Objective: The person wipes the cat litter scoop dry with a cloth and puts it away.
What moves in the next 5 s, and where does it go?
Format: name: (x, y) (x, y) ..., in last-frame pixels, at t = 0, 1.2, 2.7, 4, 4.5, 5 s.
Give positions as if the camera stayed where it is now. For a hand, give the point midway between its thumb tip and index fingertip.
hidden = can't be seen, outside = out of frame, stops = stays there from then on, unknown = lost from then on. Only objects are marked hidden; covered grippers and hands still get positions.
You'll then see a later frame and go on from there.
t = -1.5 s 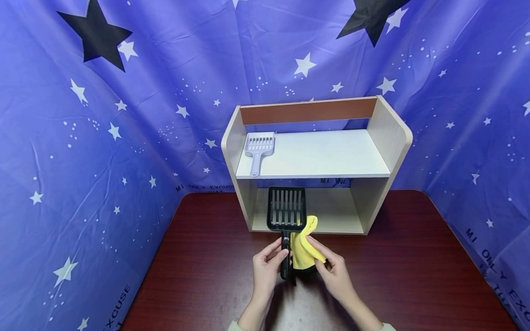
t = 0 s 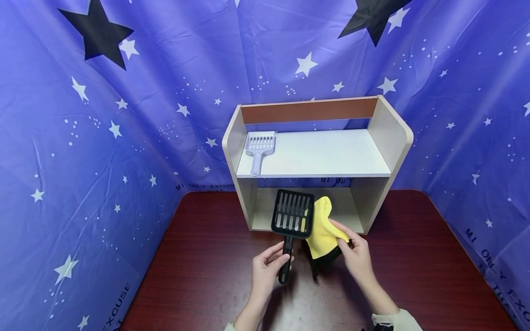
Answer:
black cat litter scoop: (291, 225) (291, 230) (282, 223) (286, 211) (287, 193) (290, 168)
yellow cloth with black trim: (323, 233) (321, 232) (312, 258) (314, 260) stops
left hand: (291, 250) (291, 255) (282, 248) (286, 238) (287, 221) (290, 193)
right hand: (339, 230) (331, 232) (327, 255) (331, 257) stops

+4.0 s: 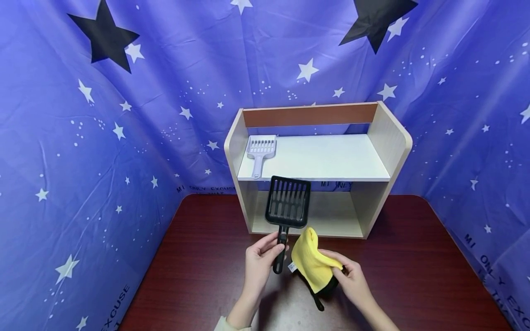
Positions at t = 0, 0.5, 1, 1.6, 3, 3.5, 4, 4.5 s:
black cat litter scoop: (287, 213) (288, 196) (291, 171) (293, 161) stops
yellow cloth with black trim: (314, 263) (314, 264) (316, 266) (319, 266) (322, 266) (324, 265) (330, 265) (340, 261)
left hand: (286, 241) (287, 224) (291, 195) (294, 176) (292, 192) (287, 214) (281, 236) (277, 248)
right hand: (330, 260) (331, 261) (333, 263) (337, 264) (339, 264) (343, 263) (349, 261) (365, 256)

